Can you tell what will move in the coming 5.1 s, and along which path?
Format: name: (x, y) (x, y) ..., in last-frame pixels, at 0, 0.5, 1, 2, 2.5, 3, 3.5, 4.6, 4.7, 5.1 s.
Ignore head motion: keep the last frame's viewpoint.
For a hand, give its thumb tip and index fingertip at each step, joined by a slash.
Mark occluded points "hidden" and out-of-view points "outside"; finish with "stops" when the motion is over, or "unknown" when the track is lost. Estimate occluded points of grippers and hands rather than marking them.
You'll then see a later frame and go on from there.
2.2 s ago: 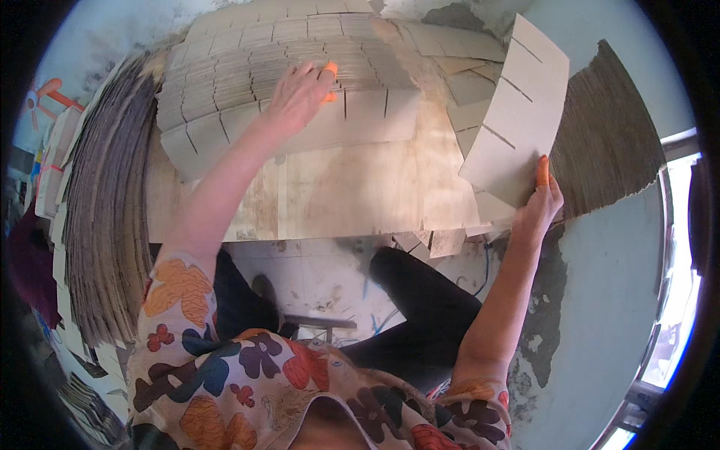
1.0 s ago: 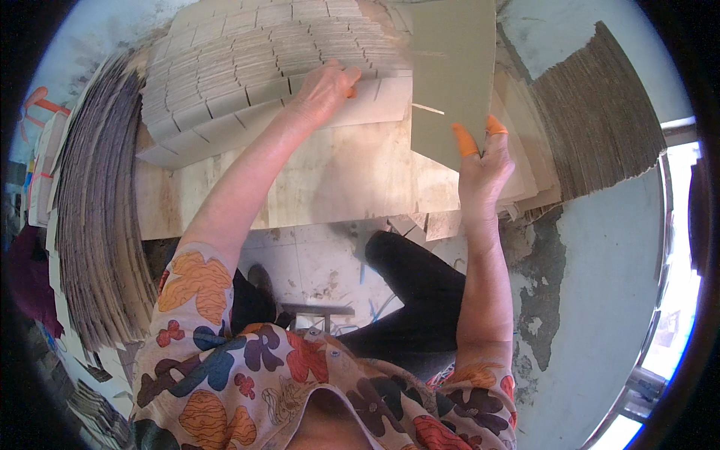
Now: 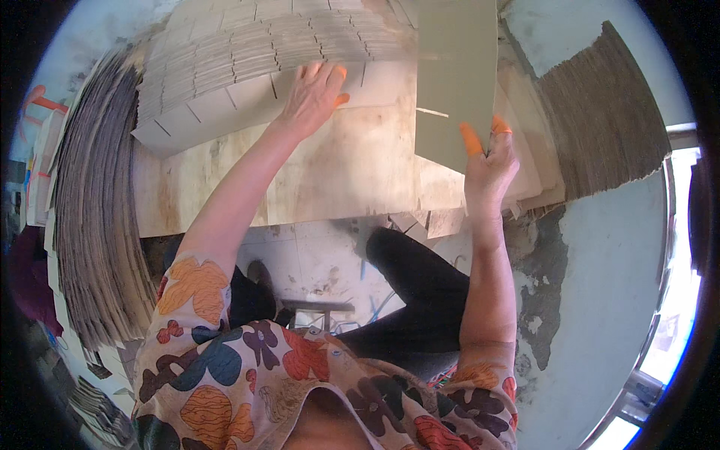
short slotted cardboard strip: (456, 73) (457, 72) (435, 75) (430, 78) (420, 75) (411, 78) (414, 74) (409, 83) stops
long slotted cardboard strip: (264, 101) (264, 99) (281, 131) (293, 150) (331, 159) (327, 175) (330, 176) (332, 191) stops
long slotted cardboard strip: hidden hidden (262, 99) (262, 99) (262, 99) (259, 98) (258, 109) (324, 134) stops
long slotted cardboard strip: hidden hidden hidden hidden hidden hidden hidden (232, 101) (232, 101) (249, 93)
left hand: (342, 96)/(340, 82) (338, 68)/(340, 63) (384, 114)/(388, 111) (393, 134)/(401, 129) (383, 115)/(367, 82) (333, 75)/(338, 62) (359, 76)/(362, 71) (351, 69)/(334, 48) (343, 74)/(332, 51) (334, 65)/(338, 52)
right hand: (466, 127)/(488, 118) (464, 126)/(489, 114) (447, 129)/(468, 109) (434, 139)/(453, 115) (430, 147)/(445, 118) (421, 153)/(444, 107) (425, 150)/(448, 104) (434, 168)/(445, 120) stops

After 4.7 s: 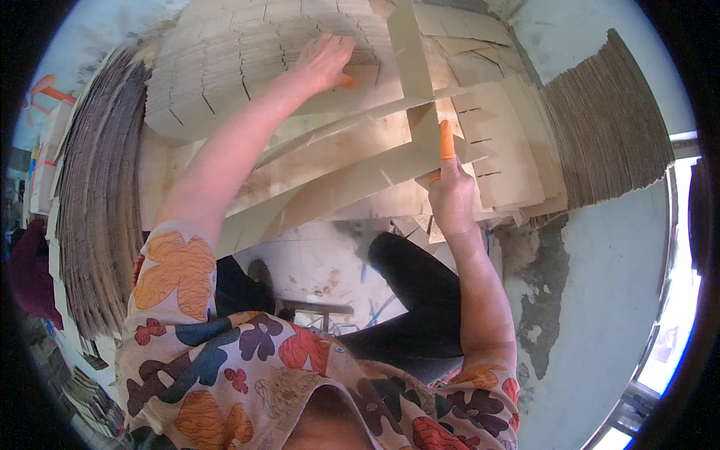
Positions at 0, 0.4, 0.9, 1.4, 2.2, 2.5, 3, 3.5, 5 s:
short slotted cardboard strip: (416, 88) (418, 88) (424, 86) (433, 87) (432, 91) (426, 101) (424, 115) (427, 139) (430, 168)
long slotted cardboard strip: (335, 189) (333, 193) (335, 200) (335, 206) (335, 221) (339, 222) (342, 224) (350, 233) (342, 193)
long slotted cardboard strip: (332, 129) (333, 129) (337, 144) (341, 149) (339, 161) (343, 166) (349, 181) (363, 214) (334, 170)
long slotted cardboard strip: (242, 99) (258, 90) (257, 99) (267, 97) (273, 99) (274, 103) (283, 125) (284, 133) (325, 142)
left hand: (351, 75)/(341, 52) (342, 67)/(347, 54) (355, 59)/(356, 50) (358, 63)/(354, 54) (357, 63)/(355, 57) (367, 68)/(362, 61) (379, 96)/(369, 85) (376, 121)/(374, 111) (286, 189)/(283, 166)
right hand: (437, 172)/(449, 124) (438, 172)/(453, 123) (444, 182)/(456, 131) (453, 188)/(464, 132) (454, 193)/(465, 137) (451, 194)/(459, 140) (473, 198)/(463, 150) (479, 208)/(461, 176) (524, 173)/(550, 157)

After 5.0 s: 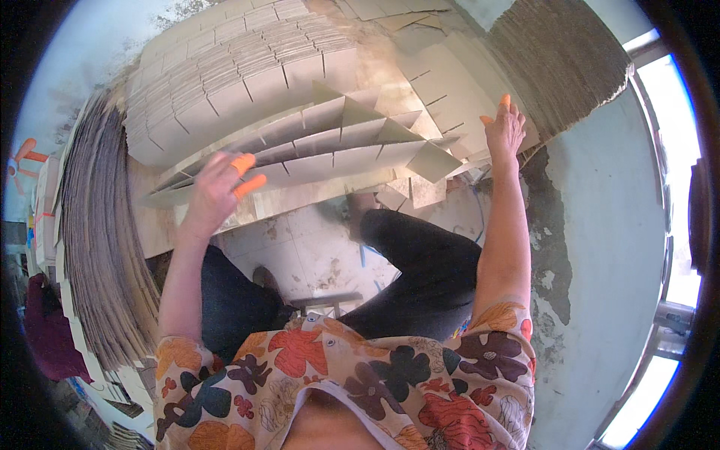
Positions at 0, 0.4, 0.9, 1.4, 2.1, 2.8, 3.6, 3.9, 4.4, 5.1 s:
long slotted cardboard strip: (309, 171) (308, 170) (314, 183) (314, 182) (301, 186) (289, 196) (289, 198) (289, 198) (289, 198) (300, 193)
long slotted cardboard strip: (283, 127) (283, 127) (283, 127) (283, 127) (283, 127) (283, 127) (247, 147) (240, 142) (237, 134) (263, 121)
short slotted cardboard strip: (464, 96) (464, 96) (460, 94) (474, 91) (417, 76) (367, 108) (351, 121) (340, 130) (335, 131) (343, 140)
left hand: (259, 180)/(252, 159) (263, 180)/(261, 169) (267, 203)/(261, 184) (265, 200)/(257, 180) (301, 193)/(292, 173) (307, 183)/(297, 173) (300, 149)/(294, 139) (282, 116)/(274, 109) (272, 111)/(268, 110) (327, 169)/(327, 160)
right hand: (486, 119)/(507, 97) (475, 134)/(496, 111) (479, 138)/(500, 114) (501, 126)/(519, 103) (479, 102)/(487, 77) (418, 148)/(421, 111) (420, 156)/(408, 116) (412, 166)/(395, 129) (391, 157)/(367, 121) (396, 178)/(370, 140)

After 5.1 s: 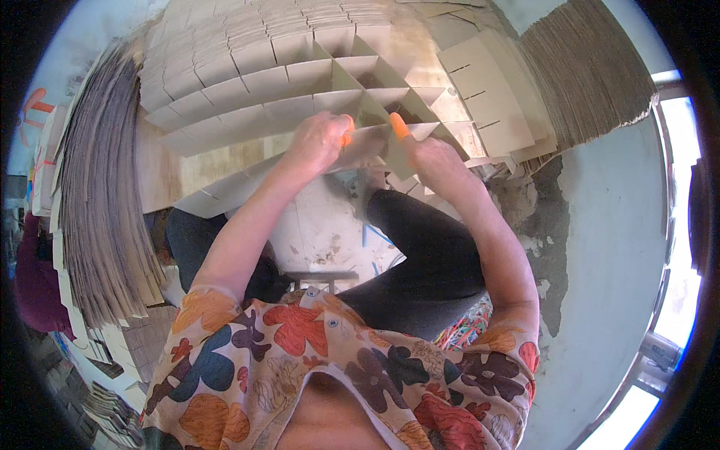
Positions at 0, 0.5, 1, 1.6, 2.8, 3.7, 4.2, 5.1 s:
long slotted cardboard strip: (315, 160) (333, 152) (333, 151) (302, 159) (291, 164) (326, 158) (322, 159) (285, 168)
short slotted cardboard strip: (486, 96) (494, 88) (506, 88) (427, 59) (317, 112) stops
short slotted cardboard strip: hidden hidden hidden hidden (481, 92) (504, 87) (504, 62) (397, 35)
short slotted cardboard strip: hidden hidden hidden hidden hidden hidden (471, 68) (337, 98)
left hand: (347, 140)/(348, 131) (339, 149)/(340, 121) (309, 155)/(303, 122) (307, 162)/(300, 143) (316, 152)/(312, 144) (308, 162)/(299, 144) (301, 164)/(289, 142) (271, 168)/(256, 148)
right hand: (415, 159)/(395, 117) (493, 115)/(514, 92) (518, 132)/(544, 117) (485, 104)/(503, 70) (366, 150)/(357, 125) (523, 136)/(548, 121) (545, 107)/(555, 102) (466, 108)/(472, 87)

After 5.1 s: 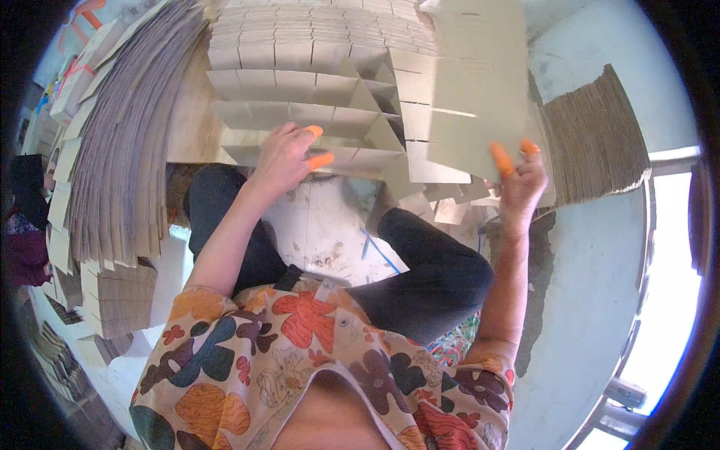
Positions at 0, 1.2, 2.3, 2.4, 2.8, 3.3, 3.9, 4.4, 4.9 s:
long slotted cardboard strip: (338, 160) (336, 158) (327, 159) (322, 160) (318, 160) (322, 161) stops
short slotted cardboard strip: (413, 134) (413, 134) (413, 134) (413, 134) (413, 134) (413, 134) (413, 134) (413, 134) (399, 134)
short slotted cardboard strip: (380, 129) (380, 129) (380, 129) (380, 129) (380, 129) (380, 129) (380, 129) (380, 129) (345, 118)
short slotted cardboard strip: (478, 84) (335, 118) (329, 133) (329, 133) (329, 133) (329, 133) (329, 133) (324, 134) (321, 135)
short slotted cardboard strip: (419, 118) (419, 118) (408, 88) (363, 84) (310, 92) (310, 89) (299, 101) (300, 111) (298, 121)
left hand: (326, 156)/(318, 134) (319, 147)/(318, 145) (290, 157)/(285, 140) (287, 157)/(283, 143) (286, 152)/(285, 144) (288, 150)/(286, 143) (290, 148)/(289, 140) (294, 150)/(295, 141) (289, 151)/(289, 144)
right hand: (501, 150)/(508, 136) (370, 161)/(365, 145) (454, 112)/(465, 89) (402, 107)/(413, 74) (342, 103)/(341, 78) (338, 104)/(333, 77) (317, 117)/(316, 108) (322, 135)/(316, 113) (325, 145)/(315, 132)

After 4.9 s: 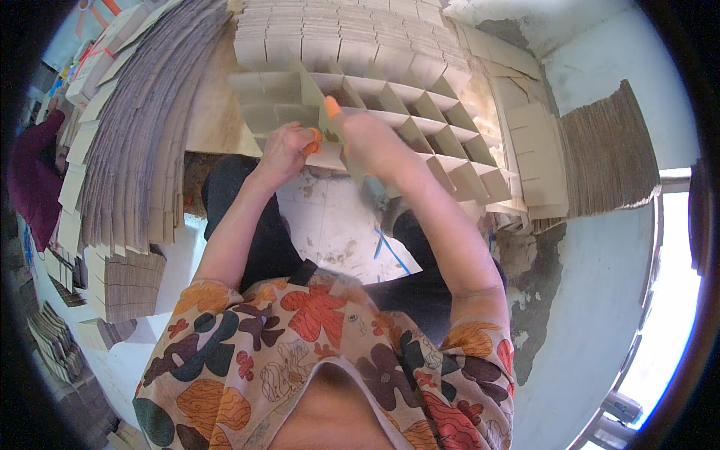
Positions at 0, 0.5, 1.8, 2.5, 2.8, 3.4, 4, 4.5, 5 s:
short slotted cardboard strip: (468, 133) (477, 155) (466, 134) stops
long slotted cardboard strip: (343, 160) (363, 165) (354, 165) (354, 165) (329, 154) (364, 169) (367, 168) (366, 168) (376, 163)
long slotted cardboard strip: (351, 119) (368, 128) (353, 123) (353, 123) (353, 123) (353, 123) (353, 123) (353, 123) (357, 118)
short slotted cardboard strip: (422, 137) (423, 145) (438, 137) stops
short slotted cardboard strip: (371, 118) (384, 137) (404, 134) stops
short slotted cardboard strip: (349, 134) (344, 135) (368, 134) stops
short slotted cardboard strip: (324, 118) (308, 111) (327, 127) stops
short slotted cardboard strip: (537, 160) (537, 160) (538, 159) (452, 92) (314, 85) (282, 94) (282, 110) (283, 116) (284, 132)
left hand: (313, 148)/(314, 141) (332, 158)/(341, 122) (319, 152)/(320, 123) (279, 147)/(270, 126) (277, 149)/(274, 140) (279, 149)/(276, 140) (280, 148)/(276, 143) (283, 147)/(280, 139) (280, 152)/(278, 142)
right hand: (350, 144)/(342, 130) (470, 134)/(478, 124) (565, 186)/(568, 190) (514, 128)/(516, 105) (374, 121)/(373, 97) (329, 119)/(332, 109) (313, 126)/(314, 118) (311, 136)/(306, 131) (309, 165)/(311, 150)

